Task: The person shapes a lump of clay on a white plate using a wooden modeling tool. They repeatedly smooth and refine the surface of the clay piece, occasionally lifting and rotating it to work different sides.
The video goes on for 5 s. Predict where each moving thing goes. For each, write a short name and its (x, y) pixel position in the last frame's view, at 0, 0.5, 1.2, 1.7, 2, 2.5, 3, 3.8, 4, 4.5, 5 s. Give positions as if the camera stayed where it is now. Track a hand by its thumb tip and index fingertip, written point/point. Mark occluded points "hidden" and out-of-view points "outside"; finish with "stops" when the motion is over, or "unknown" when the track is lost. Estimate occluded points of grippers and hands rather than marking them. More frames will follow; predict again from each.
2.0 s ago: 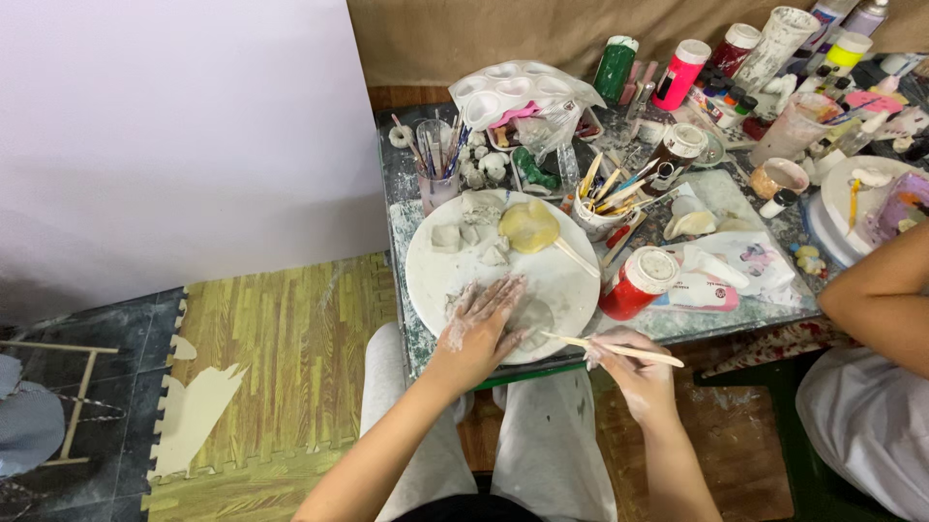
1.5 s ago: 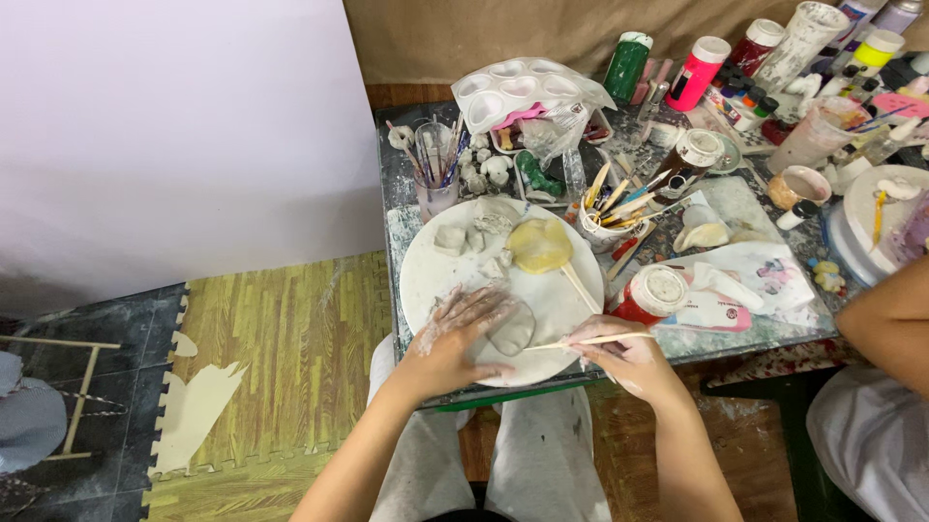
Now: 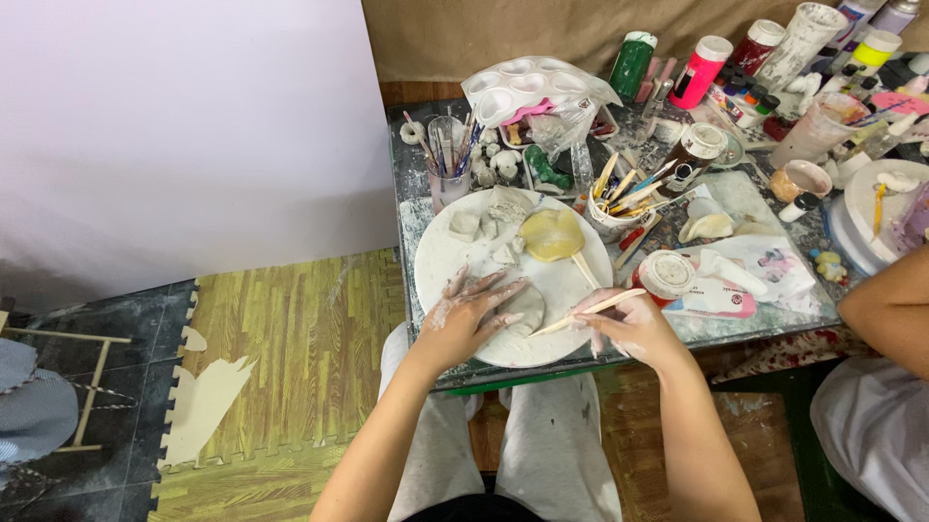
wooden modeling tool: (588, 312) (588, 319) (630, 322) (609, 312) (608, 302) (593, 303) (593, 309) (588, 304) (602, 296) (609, 281) (586, 281)
left hand: (514, 322)/(526, 280) (516, 312)/(525, 277) (533, 343)/(550, 282) (535, 340)/(554, 292) (535, 341)/(554, 296) (536, 345)/(550, 278) (537, 343)/(552, 286) (539, 341)/(540, 264) (541, 341)/(544, 262) (543, 340)/(534, 253) (545, 343)/(530, 250)
right hand: (581, 319)/(573, 314) (584, 322)/(582, 321) (652, 342)/(629, 316) (593, 315)/(594, 312) (595, 303)/(594, 304) (582, 309)/(581, 308) (584, 314)/(584, 310) (576, 313)/(575, 305) (584, 301)/(579, 299) (593, 288)/(596, 283) (573, 292)/(574, 283)

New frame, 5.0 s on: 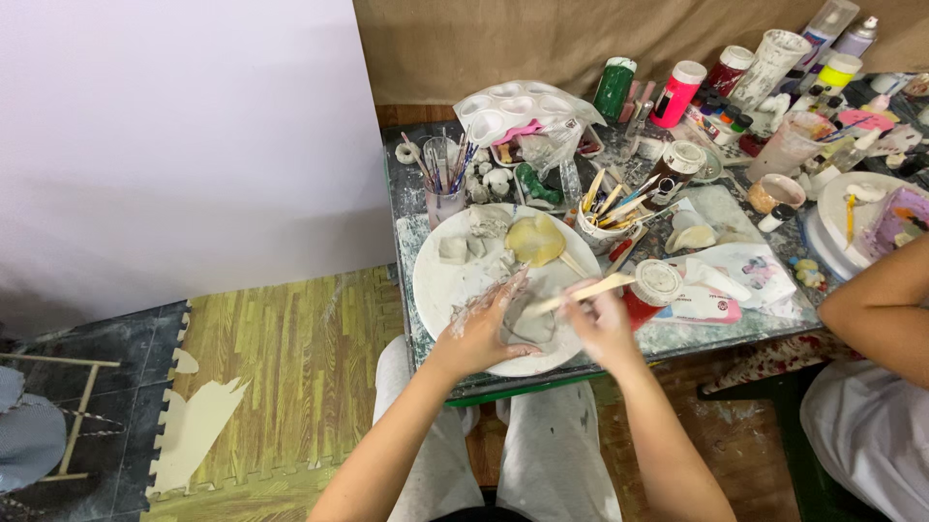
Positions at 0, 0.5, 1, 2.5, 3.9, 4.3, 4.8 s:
wooden modeling tool: (578, 294) (568, 309) (571, 302) (576, 283) (583, 275) (584, 298) (565, 294)
flat gray clay disc: (531, 320) (529, 318) (531, 319) (530, 317) (518, 319) (506, 318) (503, 320)
left hand: (540, 356)/(523, 265) (543, 357)/(523, 267) (541, 359)/(521, 265) (545, 357)/(505, 255) (510, 342)/(508, 268) (499, 335)/(477, 275) (478, 339)/(468, 280)
right hand: (566, 306)/(567, 296) (557, 319)/(554, 310) (551, 309)/(548, 304) (554, 291)/(554, 287) (563, 279)/(557, 280) (567, 297)/(567, 303) (548, 295)/(548, 297)

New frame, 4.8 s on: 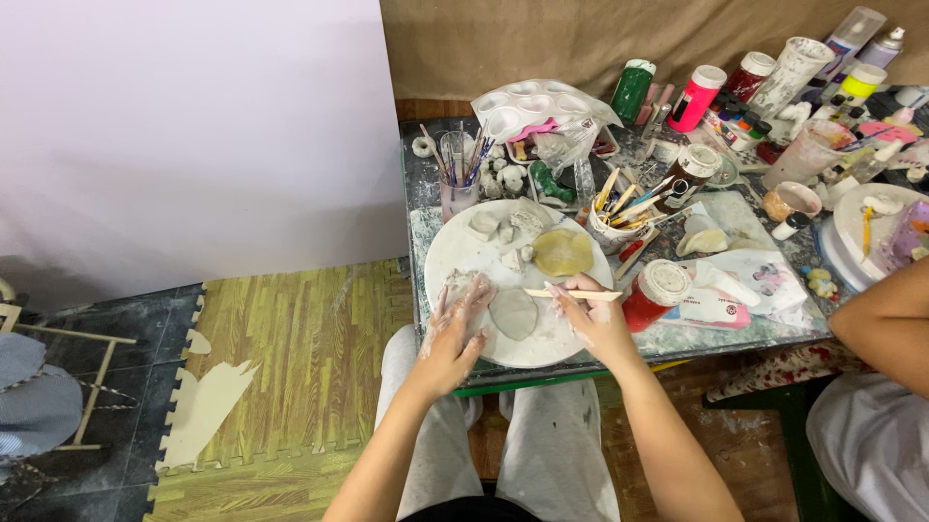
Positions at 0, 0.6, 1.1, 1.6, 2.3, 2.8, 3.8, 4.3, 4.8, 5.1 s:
wooden modeling tool: (573, 294) (560, 268) (575, 278) (564, 265) (541, 253) (514, 258) (572, 367) (603, 279) (577, 286) (588, 309)
left hand: (484, 334)/(478, 276) (487, 327)/(473, 274) (499, 333)/(484, 280) (487, 302)/(486, 262) (480, 301)/(464, 252) (478, 300)/(462, 257) (509, 335)/(501, 298) (505, 335)/(488, 283) (507, 295)/(503, 257) (516, 304)/(506, 260)
right hand: (556, 294)/(556, 297) (543, 273)/(541, 278) (559, 286)/(554, 282) (547, 273)/(544, 277) (530, 262)/(530, 264) (503, 274)/(504, 276) (561, 360)/(564, 355) (584, 278)/(587, 287) (561, 283)/(561, 293) (572, 305)/(574, 313)

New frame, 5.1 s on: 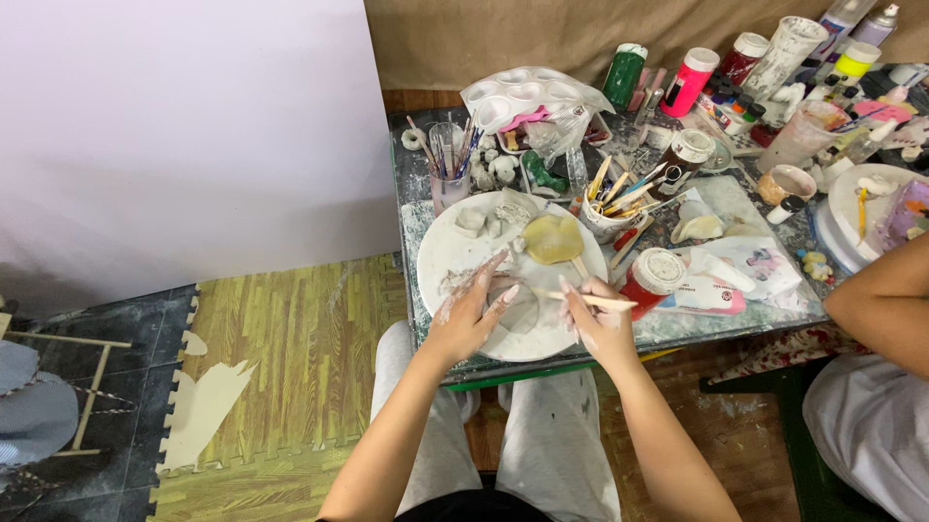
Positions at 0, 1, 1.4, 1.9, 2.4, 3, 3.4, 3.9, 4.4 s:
wooden modeling tool: (585, 299) (598, 331) (589, 339) (587, 298) (574, 318) (586, 303) (587, 302) (589, 324) (589, 317)
left hand: (512, 295)/(501, 252) (520, 301)/(519, 266) (547, 337)/(547, 284) (534, 317)/(518, 258) (523, 306)/(506, 246) (522, 302)/(507, 245) (522, 300)/(512, 247) (535, 314)/(528, 261) (524, 304)/(518, 253)
right hand: (568, 295)/(571, 302) (579, 319)/(581, 329) (577, 326)/(584, 335) (567, 301)/(565, 292) (555, 317)/(564, 313) (565, 299)/(570, 304) (566, 303)/(566, 308) (572, 316)/(577, 321) (567, 314)/(570, 320)

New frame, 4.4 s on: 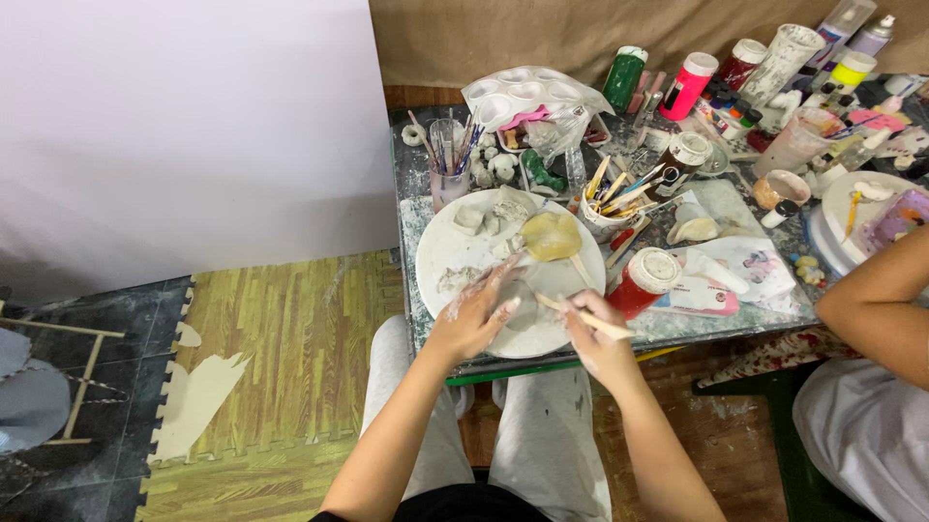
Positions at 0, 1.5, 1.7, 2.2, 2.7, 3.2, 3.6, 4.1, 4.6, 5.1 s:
wooden modeling tool: (584, 318) (545, 330) (544, 333) (540, 331) (542, 304) (552, 302) (555, 296) (552, 292) (555, 303) (590, 326)
flat gray clay disc: (517, 304) (505, 300) (502, 300) (504, 300) (501, 300) (503, 301) (508, 304) (505, 304) (505, 321) (518, 321)
left hand: (520, 302)/(515, 252) (491, 326)/(472, 281) (488, 331)/(466, 291) (503, 347)/(472, 296) (506, 335)/(472, 287) (504, 331)/(473, 289) (483, 300)/(481, 261) (483, 302)/(482, 270) (466, 297)/(468, 267) (514, 328)/(517, 310)
right hand: (563, 314)/(565, 319) (516, 340)/(529, 329) (518, 341)/(537, 341) (522, 345)/(530, 337) (519, 313)/(533, 311) (531, 317)/(544, 310) (517, 337)/(549, 310) (508, 336)/(544, 306) (509, 351)/(546, 317) (516, 364)/(569, 341)

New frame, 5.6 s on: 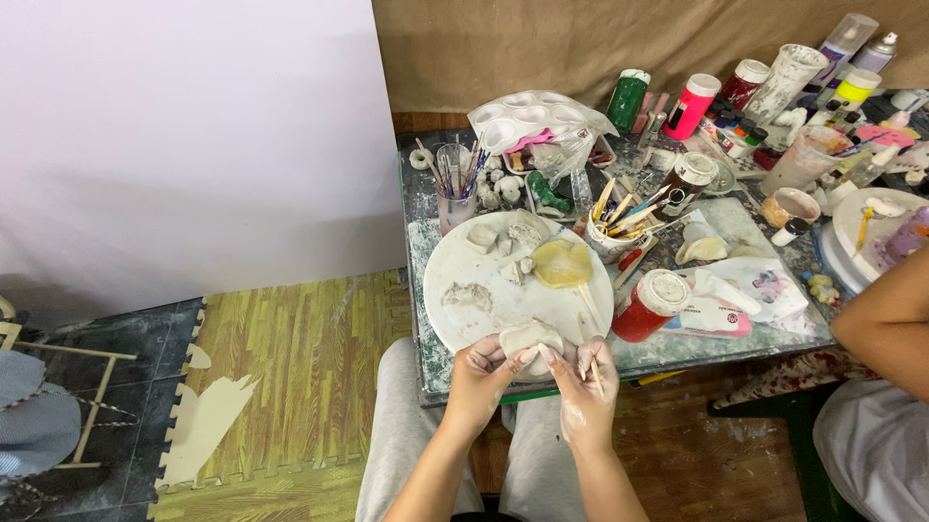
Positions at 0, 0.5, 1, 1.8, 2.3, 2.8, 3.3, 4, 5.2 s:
wooden modeling tool: (595, 373) (599, 357) (598, 356) (593, 355) (600, 352) (598, 356) (596, 361) (583, 371) (576, 376)
left hand: (526, 355)/(530, 339) (523, 354)/(531, 343) (514, 349)/(520, 340) (513, 341)/(522, 333) (504, 333)/(517, 327) (506, 336)/(519, 331) (507, 331)/(518, 315) (521, 339)/(526, 330) (522, 390)/(497, 323)
right hand: (551, 354)/(581, 369) (558, 349)/(587, 356) (552, 342)/(584, 355) (547, 340)/(578, 355) (561, 323)/(582, 353) (573, 321)/(572, 339) (554, 338)/(584, 357) (548, 357)/(576, 370) (549, 388)/(559, 386)

